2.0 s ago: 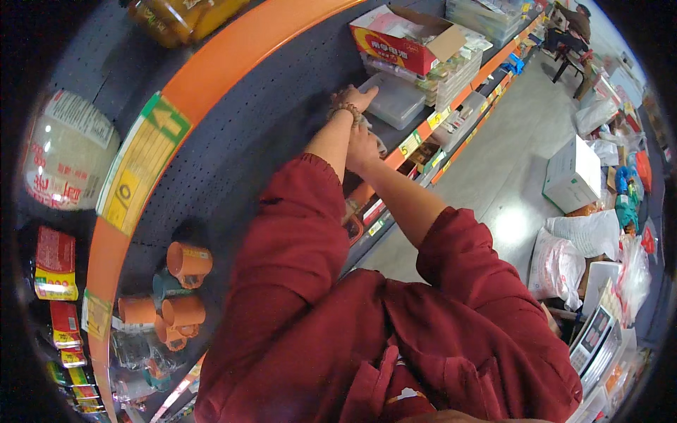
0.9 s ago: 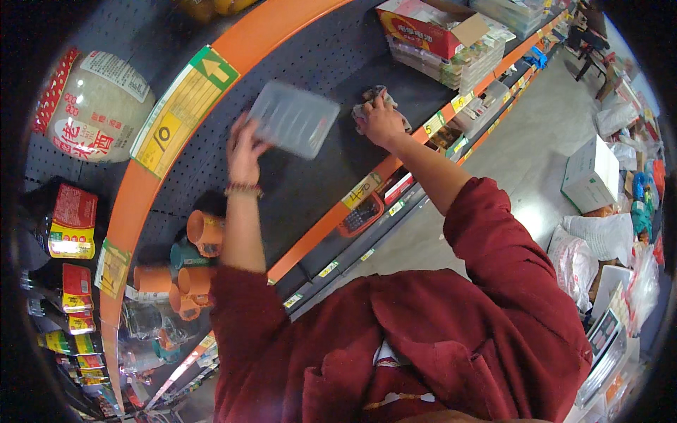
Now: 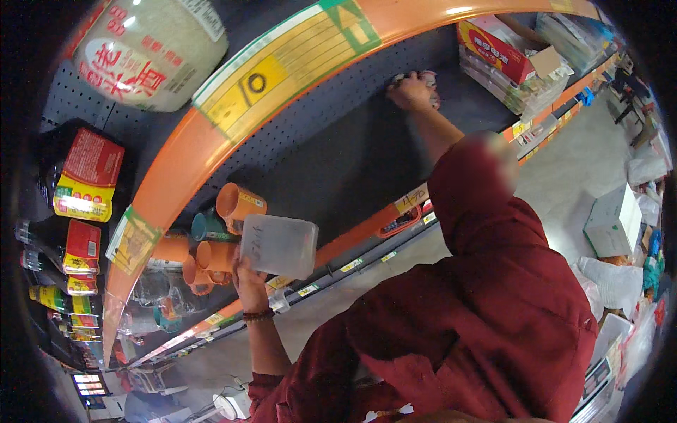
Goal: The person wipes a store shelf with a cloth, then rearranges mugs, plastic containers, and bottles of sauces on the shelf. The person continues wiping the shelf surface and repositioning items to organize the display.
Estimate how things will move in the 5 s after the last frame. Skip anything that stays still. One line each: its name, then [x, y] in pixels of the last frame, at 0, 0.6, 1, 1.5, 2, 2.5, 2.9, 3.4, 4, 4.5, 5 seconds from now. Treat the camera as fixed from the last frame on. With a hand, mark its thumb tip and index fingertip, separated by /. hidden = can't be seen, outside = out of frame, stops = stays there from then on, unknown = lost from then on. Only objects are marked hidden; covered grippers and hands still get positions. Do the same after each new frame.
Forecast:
clear plastic container: [279, 246] [265, 270] [263, 270] [273, 261] [261, 264] [242, 290] [240, 304] [244, 309] [247, 286] [251, 287] [251, 261]
gray cloth with red trim: [419, 85] [352, 124] [323, 174] [481, 105] [459, 112] [353, 166] [301, 200] [289, 218] [368, 164] [444, 111] [515, 126]
left hand: [244, 260]/[242, 246] [235, 283]/[230, 269] [232, 288]/[231, 271] [240, 278]/[239, 263] [233, 284]/[229, 273] [215, 310]/[215, 298] [217, 325]/[216, 313] [222, 328]/[222, 316] [224, 314]/[225, 301] [228, 312]/[229, 300] [230, 285]/[231, 277]
right hand: [391, 91]/[403, 84] [328, 145]/[339, 128] [315, 199]/[321, 178] [466, 106]/[470, 87] [436, 127]/[433, 114] [341, 197]/[341, 183] [303, 236]/[295, 227] [311, 238]/[299, 237] [390, 182]/[373, 176] [452, 130]/[442, 119] [552, 128]/[541, 118]

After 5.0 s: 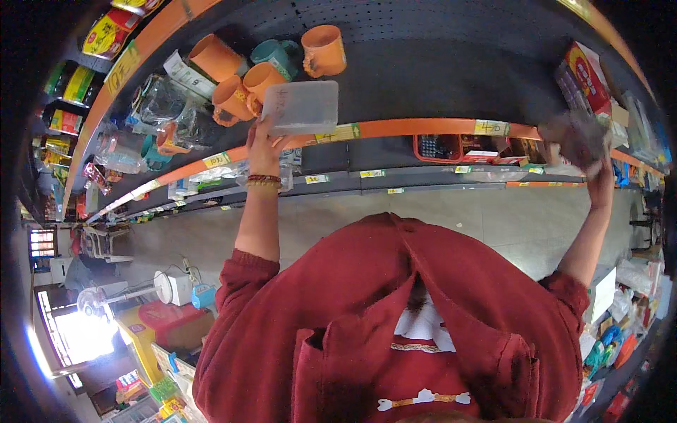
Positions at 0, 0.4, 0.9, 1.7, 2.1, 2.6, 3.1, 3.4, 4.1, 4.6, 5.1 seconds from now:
clear plastic container: [300, 107] [323, 100] [384, 110] [370, 99] [327, 103] [311, 105] [316, 102] stops
gray cloth with red trim: [573, 140] [550, 233] [486, 137] [482, 157] [558, 154] [520, 88] [467, 94] [469, 99] [468, 90] [465, 82] [497, 89]
left hand: [265, 119]/[266, 115] [287, 111]/[289, 103] [344, 104]/[353, 103] [320, 105]/[337, 94] [287, 111]/[297, 106] [289, 129]/[278, 114] [376, 135]/[381, 112] [394, 131]/[390, 110] stops
right hand: [600, 160]/[595, 149] [579, 218]/[574, 213] [532, 145]/[516, 127] [501, 137]/[496, 129] [604, 142]/[593, 120] [524, 77]/[518, 73] [444, 92]/[451, 71] [436, 97]/[451, 73] [429, 85]/[444, 61] [423, 72]/[438, 51] [496, 103]/[490, 81]

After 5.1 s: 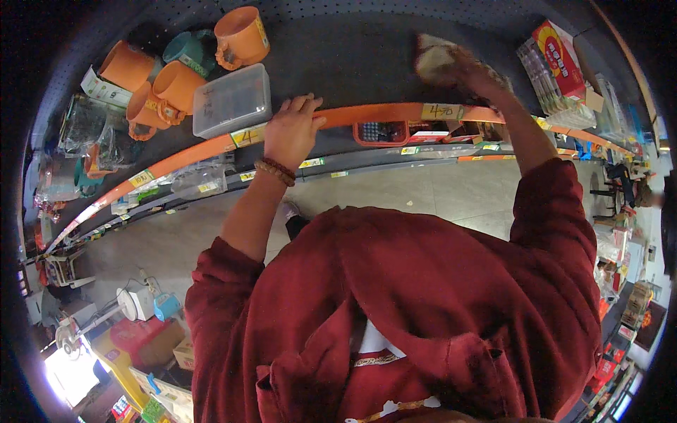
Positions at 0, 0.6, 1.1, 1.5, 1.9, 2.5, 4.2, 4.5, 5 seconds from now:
gray cloth with red trim: [450, 66] [433, 60] [440, 75] [373, 64] [377, 66] [362, 72] [400, 70] [358, 46] [379, 44]
left hand: [321, 118]/[318, 101] [322, 120]/[319, 101] [320, 120]/[320, 103] [322, 116]/[311, 101] [319, 123]/[301, 110] [314, 119]/[307, 77] [312, 120]/[312, 77] [315, 119]/[314, 83] [318, 124]/[310, 86]
right hand: [448, 82]/[442, 58] [408, 57]/[412, 31] [418, 92]/[410, 55] [319, 84]/[320, 44] [323, 77]/[326, 43] [302, 98]/[306, 53] [358, 96]/[344, 58] [296, 50]/[300, 28] [331, 38]/[333, 23]

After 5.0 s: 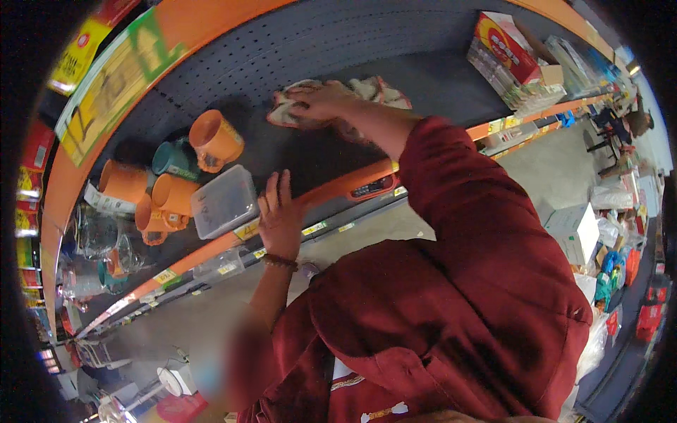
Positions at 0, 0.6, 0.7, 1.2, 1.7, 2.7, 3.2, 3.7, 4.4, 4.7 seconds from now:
clear plastic container: [225, 201] [225, 201] [225, 201] [225, 201] [225, 201] [225, 201] [239, 196] [386, 119] [515, 95] [515, 95]
gray cloth with red trim: [338, 104] [451, 89] [452, 95] [378, 121] [317, 140] [433, 185] [441, 194] [463, 202] [503, 202] [503, 238]
left hand: [305, 202]/[286, 172] [302, 205]/[284, 173] [303, 207]/[284, 176] [310, 203]/[295, 170] [229, 145]/[184, 123] [235, 186]/[222, 142] [235, 218]/[228, 160] [341, 136]/[379, 81] [492, 78]/[468, 49] [523, 40]/[506, 46]
right hand: [293, 113]/[291, 95] [450, 65]/[453, 55] [452, 83]/[455, 68] [389, 109]/[373, 95] [318, 122]/[331, 108] [463, 160]/[449, 153] [462, 171]/[448, 171] [490, 185]/[473, 177] [520, 205]/[520, 182] [517, 243]/[518, 222]

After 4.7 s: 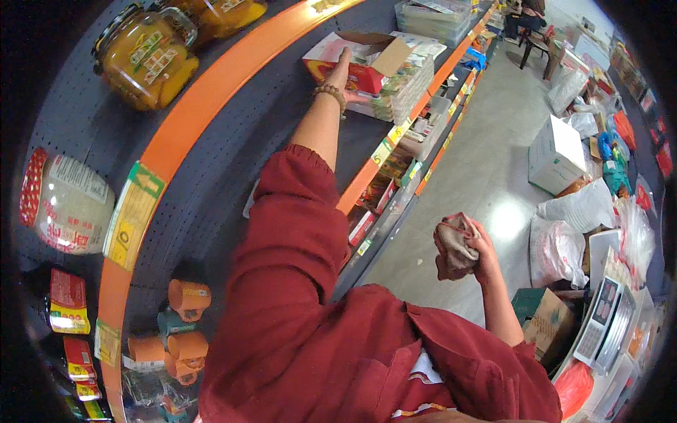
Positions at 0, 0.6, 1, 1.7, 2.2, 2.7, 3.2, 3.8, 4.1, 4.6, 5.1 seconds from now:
clear plastic container: [252, 201] [252, 201] [252, 201] [271, 219] [277, 206] stops
gray cloth with red trim: [456, 245] [446, 244] [433, 246] [432, 248] [414, 252] [397, 262] [350, 290] [385, 290] [387, 287] [335, 295] [357, 294]
open red cardboard box: [358, 61] [307, 90] [314, 136] stops
orange mug: [189, 298] [189, 298] [189, 298] [189, 298] [189, 298] [189, 298] [190, 289] [223, 218] [220, 221] [215, 227] [215, 227]
orange mug: [187, 347] [187, 347] [187, 347] [187, 347] [187, 347] [187, 347] [187, 347] [187, 347] [187, 347] [188, 346] [180, 326]
left hand: [350, 49]/[350, 64] [300, 106]/[304, 108] [312, 145]/[315, 147] [299, 218]/[276, 194] [298, 222]/[285, 195] [249, 265]/[218, 245] [196, 283]/[164, 281] [236, 210]/[203, 206] [234, 215]/[198, 206] [186, 338]/[161, 341] [183, 321]/[157, 315]
right hand: [471, 242]/[464, 218] [459, 236]/[453, 218] [445, 236]/[438, 219] [440, 234]/[432, 222] [422, 234]/[414, 224] [402, 243]/[391, 231] [354, 275]/[344, 257] [394, 277]/[387, 260] [391, 273]/[385, 257] [328, 278]/[323, 264] [355, 281]/[349, 263]

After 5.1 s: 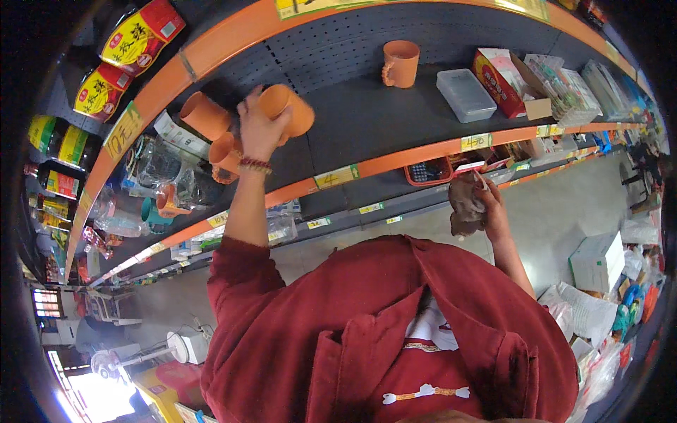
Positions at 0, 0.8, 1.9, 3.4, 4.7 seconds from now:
gray cloth with red trim: [468, 203] [485, 205] [435, 109] [441, 184] [454, 199]
orange mug: [287, 111] [365, 72] stops
orange mug: [205, 115] [205, 115] [205, 115] [272, 85] [329, 82]
left hand: [288, 111]/[260, 89] [370, 69]/[348, 45] [355, 80]/[350, 64] [272, 83]/[245, 62] [335, 83]/[315, 68]
right hand: [481, 190]/[477, 177] [510, 191]/[496, 182] [412, 65]/[415, 59] [443, 151]/[442, 134] [458, 172]/[458, 161]

